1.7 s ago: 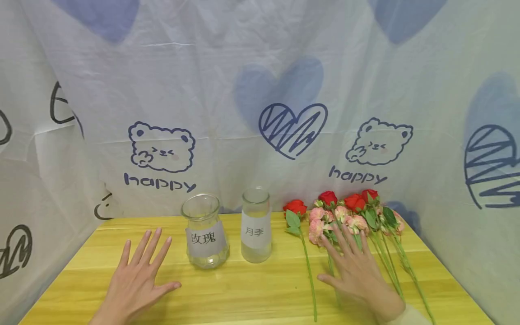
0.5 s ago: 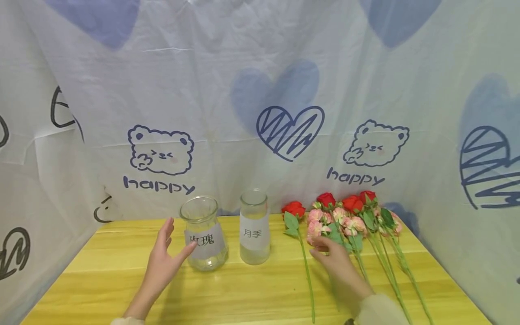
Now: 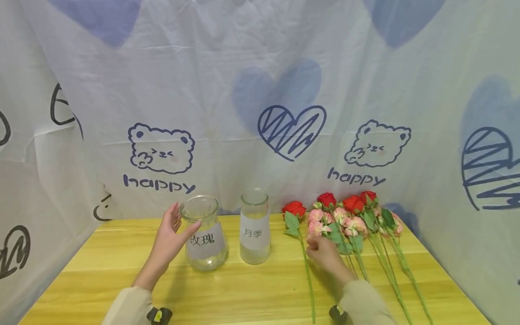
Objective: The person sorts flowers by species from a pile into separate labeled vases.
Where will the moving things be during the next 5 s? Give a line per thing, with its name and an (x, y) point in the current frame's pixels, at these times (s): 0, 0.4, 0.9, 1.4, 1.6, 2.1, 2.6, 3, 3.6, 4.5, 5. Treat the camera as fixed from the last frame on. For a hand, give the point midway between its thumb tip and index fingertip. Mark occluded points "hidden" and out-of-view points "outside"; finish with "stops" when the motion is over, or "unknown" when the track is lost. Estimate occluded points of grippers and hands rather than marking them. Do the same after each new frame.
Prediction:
large red rose with leaves: (305, 255) (305, 254) (304, 254) (303, 255) (303, 251) (308, 231) (309, 212) (303, 190) (280, 171) (258, 170) (235, 156)
right hand: (303, 242) (301, 248) (299, 245) (298, 245) (299, 239) (306, 223) (306, 206) (298, 187) (278, 168) (254, 167) (230, 164)

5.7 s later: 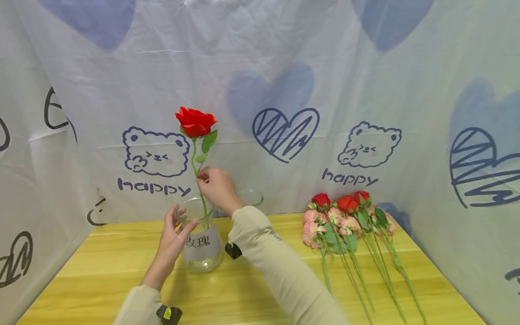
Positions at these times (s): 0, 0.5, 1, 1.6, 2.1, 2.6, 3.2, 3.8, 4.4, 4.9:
large red rose with leaves: (197, 175) (183, 200) stops
right hand: (200, 178) (205, 181) (225, 174) (268, 169) (295, 182) (320, 205) (334, 228) (337, 240) stops

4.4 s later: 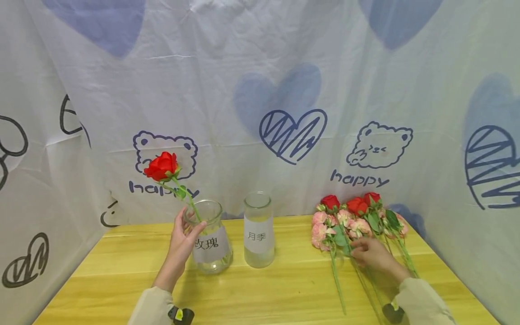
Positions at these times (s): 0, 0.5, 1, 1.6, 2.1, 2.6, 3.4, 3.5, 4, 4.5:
small deep red rose: (349, 251) (348, 248) (348, 239) (340, 240) (340, 230) (332, 213) (308, 186) (303, 184) (284, 176) (275, 172)
right hand: (345, 244) (344, 241) (342, 236) (335, 236) (333, 226) (328, 208) (305, 185) (301, 182) (283, 174) (271, 169)

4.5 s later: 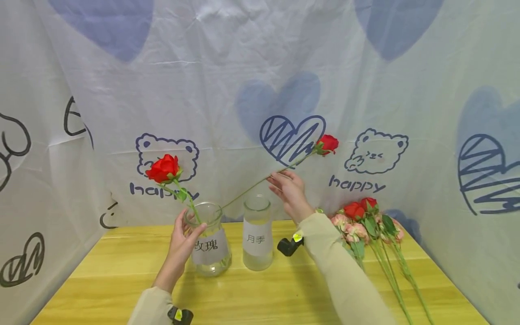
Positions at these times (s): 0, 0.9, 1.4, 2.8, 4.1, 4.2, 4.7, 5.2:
small deep red rose: (275, 175) (255, 168) (222, 153) (205, 198) stops
right hand: (271, 172) (248, 170) (219, 165) (225, 173) (301, 203) (307, 207) (336, 219) (358, 228)

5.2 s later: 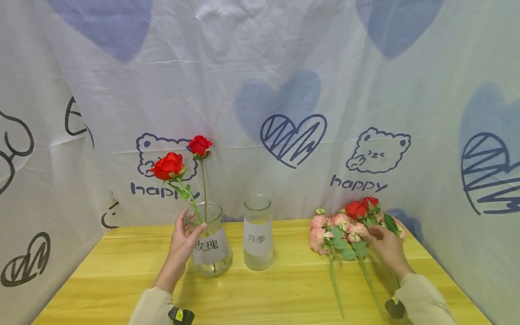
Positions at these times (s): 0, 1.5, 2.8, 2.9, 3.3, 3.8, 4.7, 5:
red rosebud with green sepals: (386, 248) (388, 246) (376, 216) (375, 217) (362, 219) (348, 214) (327, 198) (314, 192)
right hand: (359, 228) (378, 236) (366, 209) (364, 209) (355, 208) (345, 204) (325, 187) (315, 183)

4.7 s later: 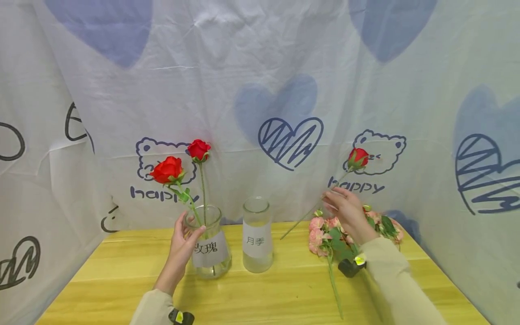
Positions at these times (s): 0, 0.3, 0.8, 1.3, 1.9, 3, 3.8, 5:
red rosebud with green sepals: (323, 199) (311, 193) (292, 183) (270, 184) (254, 181) (211, 181) (214, 209) (214, 209)
right hand: (323, 189) (312, 184) (294, 177) (274, 177) (256, 175) (211, 177) (220, 177) (294, 178)

